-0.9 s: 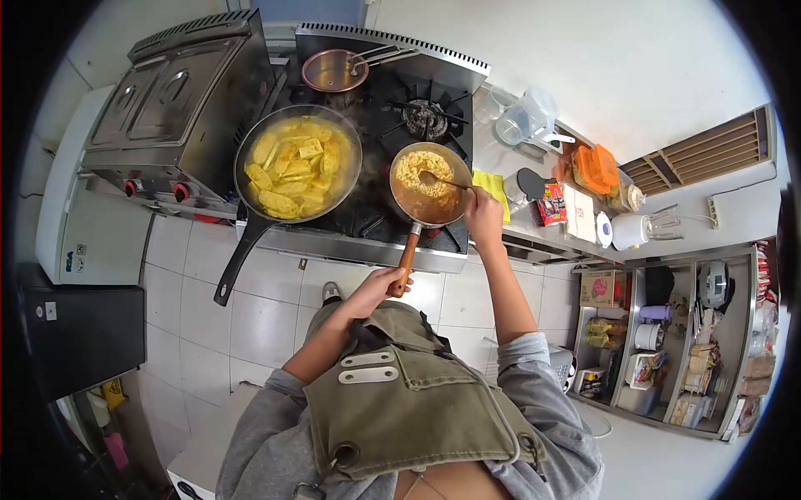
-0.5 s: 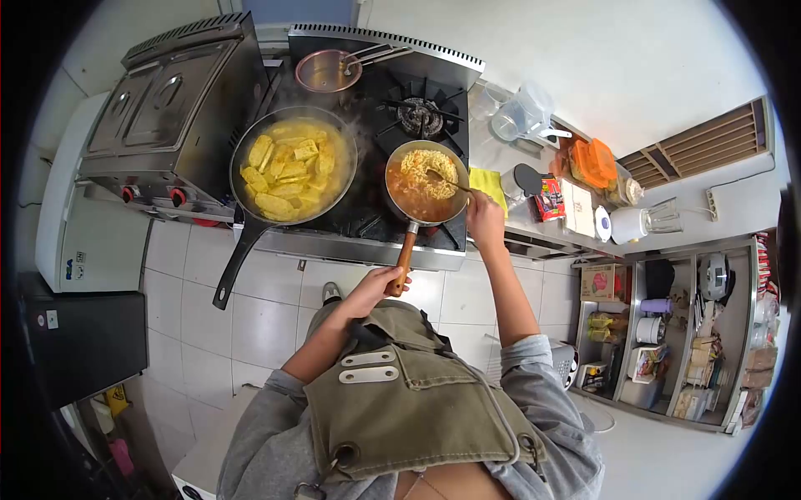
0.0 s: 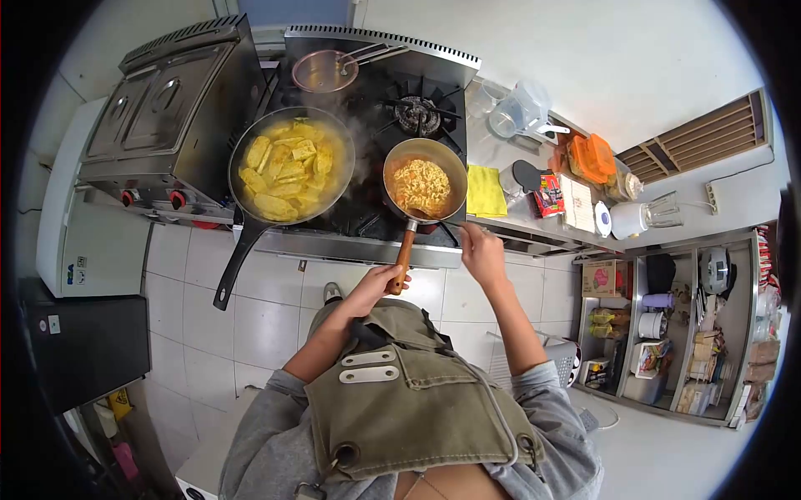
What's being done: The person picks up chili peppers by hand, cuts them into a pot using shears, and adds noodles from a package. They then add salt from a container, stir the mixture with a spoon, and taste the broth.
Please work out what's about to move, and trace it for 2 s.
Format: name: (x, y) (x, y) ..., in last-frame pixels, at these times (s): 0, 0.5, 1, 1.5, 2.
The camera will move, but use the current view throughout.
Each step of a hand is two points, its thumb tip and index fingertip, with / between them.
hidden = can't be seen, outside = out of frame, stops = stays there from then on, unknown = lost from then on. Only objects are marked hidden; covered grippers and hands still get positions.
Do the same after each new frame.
metal spoon: (437, 220) (443, 192) (440, 214) (449, 187) (457, 174)
right hand: (465, 230)/(465, 226) (467, 206)/(466, 200) (464, 231)/(463, 224) (474, 198)/(474, 197) (482, 193)/(482, 191)

